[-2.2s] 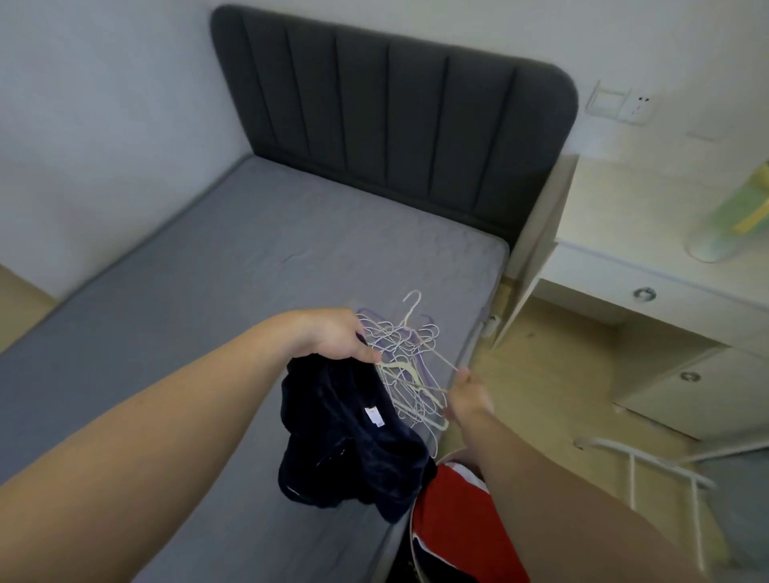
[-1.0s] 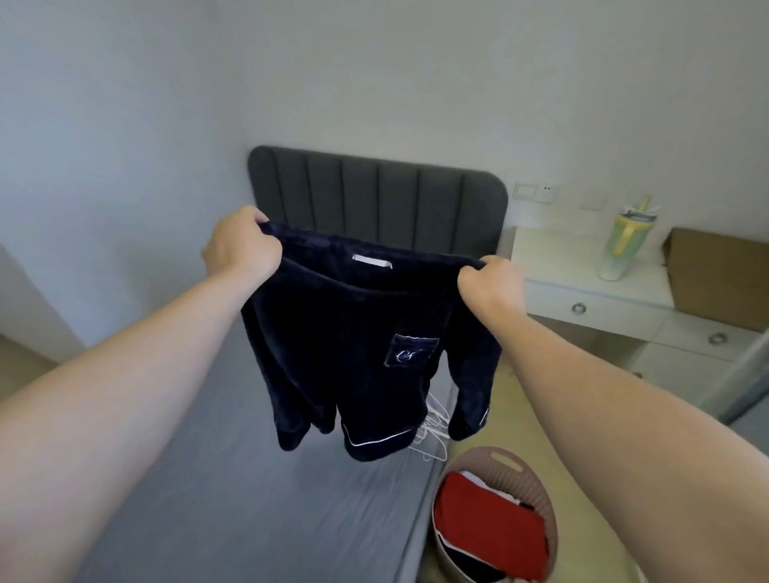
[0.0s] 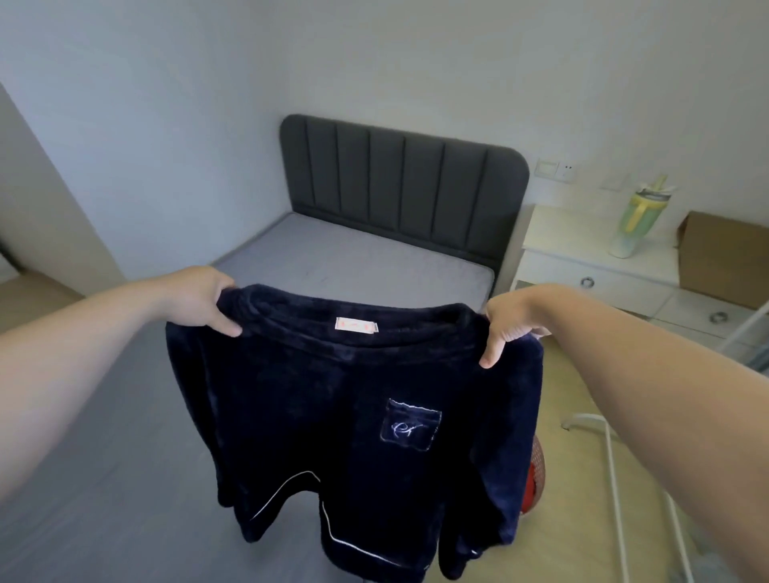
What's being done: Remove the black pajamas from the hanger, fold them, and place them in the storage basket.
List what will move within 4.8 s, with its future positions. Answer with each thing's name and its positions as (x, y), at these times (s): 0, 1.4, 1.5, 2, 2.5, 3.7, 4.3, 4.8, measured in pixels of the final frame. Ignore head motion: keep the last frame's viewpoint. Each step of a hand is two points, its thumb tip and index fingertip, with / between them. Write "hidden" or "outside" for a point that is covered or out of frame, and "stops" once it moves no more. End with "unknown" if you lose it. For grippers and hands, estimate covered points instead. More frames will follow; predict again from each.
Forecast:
dark navy velvet pajama top: (358, 427) (376, 388) (380, 395) (392, 403) (406, 398) (385, 402) (353, 408) (344, 407)
left hand: (238, 337)/(234, 316) (353, 345)/(350, 336) (368, 353)/(365, 344) (415, 355)/(426, 346) (425, 344)/(424, 337) (407, 371)/(402, 367) (269, 407)/(253, 404) (229, 389)/(219, 394)
right hand: (491, 373)/(486, 354) (437, 360)/(440, 358) (442, 376)/(446, 374) (464, 383)/(463, 385) (489, 394)/(493, 393) (379, 441)/(375, 414) (337, 398)/(332, 393) (313, 393)/(315, 390)

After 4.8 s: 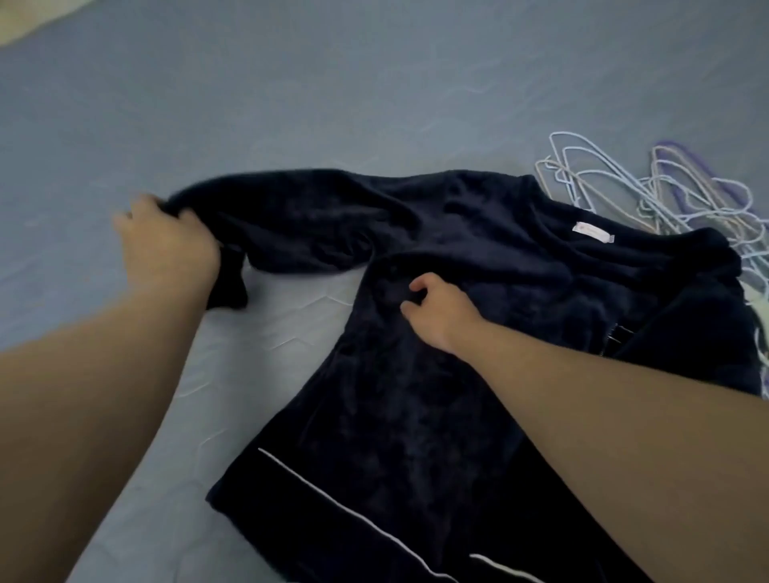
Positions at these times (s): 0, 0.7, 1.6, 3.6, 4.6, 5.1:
dark navy velvet pajama top: (463, 379) (489, 391) (512, 398) (556, 407) (605, 296) (543, 405)
left hand: (178, 209)/(158, 210) (442, 480)/(451, 417) (427, 272)/(431, 284) (526, 239)/(517, 218) (595, 48)/(593, 17) (421, 286)/(445, 274)
right hand: (401, 298)/(410, 285) (401, 249)/(424, 259) (495, 264)/(494, 265) (711, 303)/(741, 280) outside (682, 448)/(700, 417)

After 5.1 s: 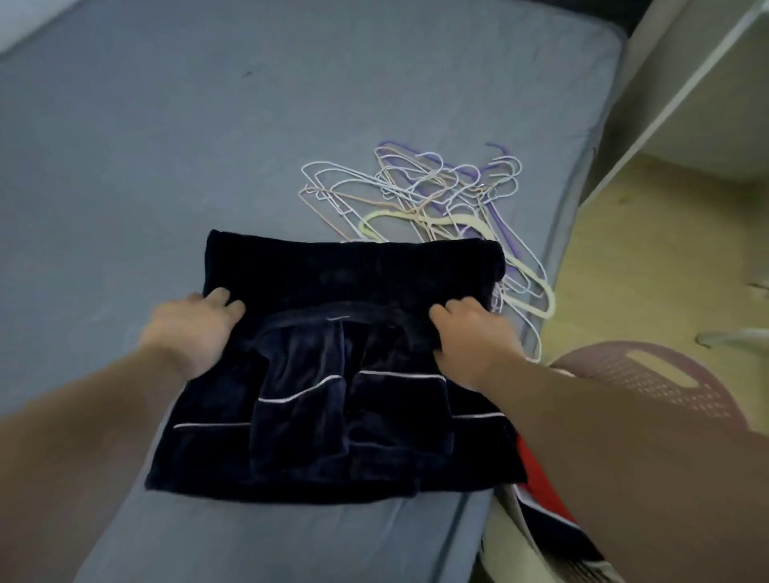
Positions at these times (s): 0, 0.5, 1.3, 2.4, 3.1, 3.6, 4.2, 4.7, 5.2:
dark navy velvet pajama top: (342, 367) (339, 375) (338, 344) (406, 410) (414, 401) (553, 384) (555, 393) (467, 360) (438, 359)
left hand: (212, 331)/(235, 312) (200, 458)/(223, 435) (502, 309)/(473, 278) (492, 305)/(487, 303) (511, 281)/(504, 285) (693, 257)/(693, 257) (694, 237)/(672, 241) (562, 228)/(550, 226) (435, 279)/(402, 266)
right hand: (432, 342)/(434, 316) (458, 478)/(433, 441) (486, 424)/(518, 399) (459, 415)/(475, 411) (499, 402)/(507, 393) (692, 390)/(695, 379) (732, 419)/(739, 415) (561, 395)/(587, 388) (374, 407)/(403, 381)

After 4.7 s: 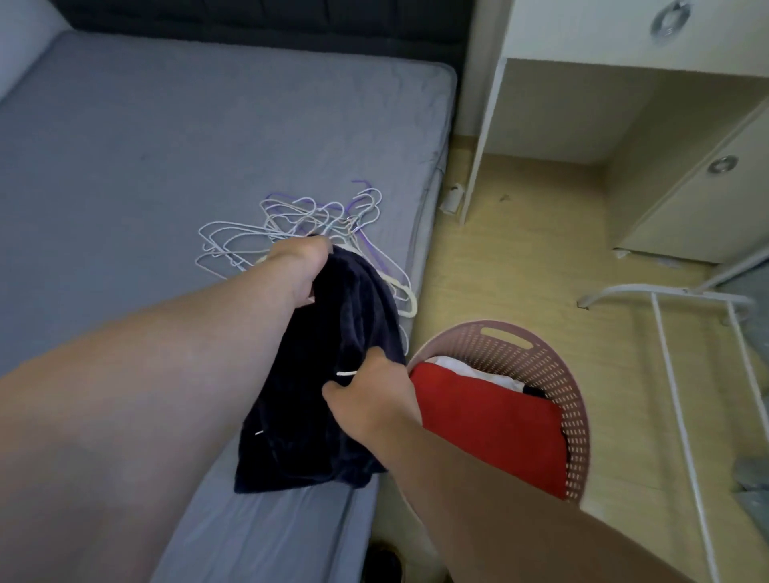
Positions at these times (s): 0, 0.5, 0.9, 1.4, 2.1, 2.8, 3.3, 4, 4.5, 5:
dark navy velvet pajama top: (322, 367) (317, 370) (308, 390) (308, 390) (308, 390) (308, 390) (308, 390) (294, 391) (459, 381) (479, 443)
left hand: (334, 259)/(337, 256) (269, 311)/(248, 305) (248, 354)/(258, 304) (268, 371)/(279, 324) (364, 340)/(364, 315) (328, 319)/(324, 297) (277, 369)/(242, 347) (260, 399)/(257, 390) (420, 378)/(412, 358) (444, 420)/(422, 394)
right hand: (326, 379)/(356, 370) (228, 419)/(254, 394) (278, 401)/(292, 369) (294, 418)/(314, 372) (293, 451)/(309, 401) (316, 407)/(326, 385) (311, 355)/(331, 322) (323, 375)/(358, 337) (507, 390)/(549, 360) (520, 448)/(558, 428)

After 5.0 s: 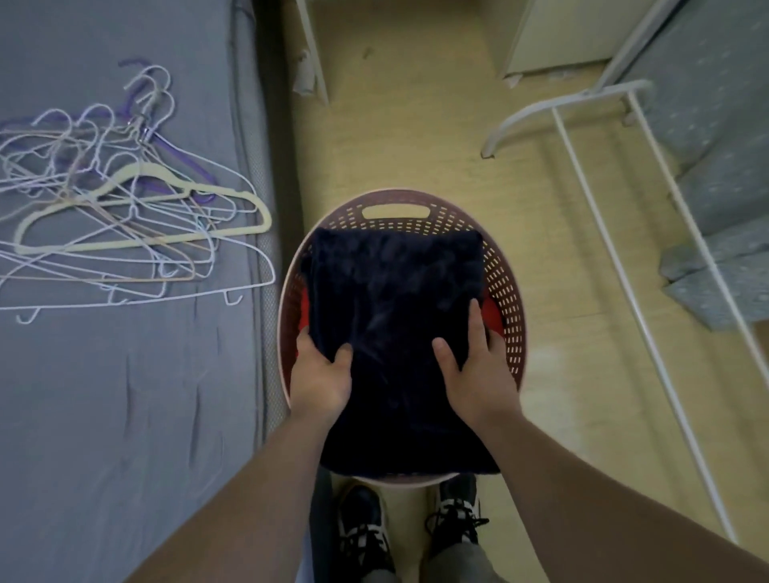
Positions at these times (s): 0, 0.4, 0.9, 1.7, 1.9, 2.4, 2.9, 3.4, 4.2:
left hand: (345, 341)/(311, 320) (339, 339)/(314, 314) (342, 412)/(372, 314) (353, 393)/(367, 317) (397, 277)/(377, 235) (391, 293)/(354, 234) (385, 317)/(351, 237) (353, 412)/(385, 303) (330, 414)/(374, 313)
right hand: (441, 336)/(480, 295) (440, 337)/(467, 297) (479, 422)/(458, 348) (466, 398)/(470, 319) (420, 282)/(438, 241) (401, 283)/(444, 241) (405, 311)/(442, 237) (415, 404)/(408, 298) (430, 405)/(408, 306)

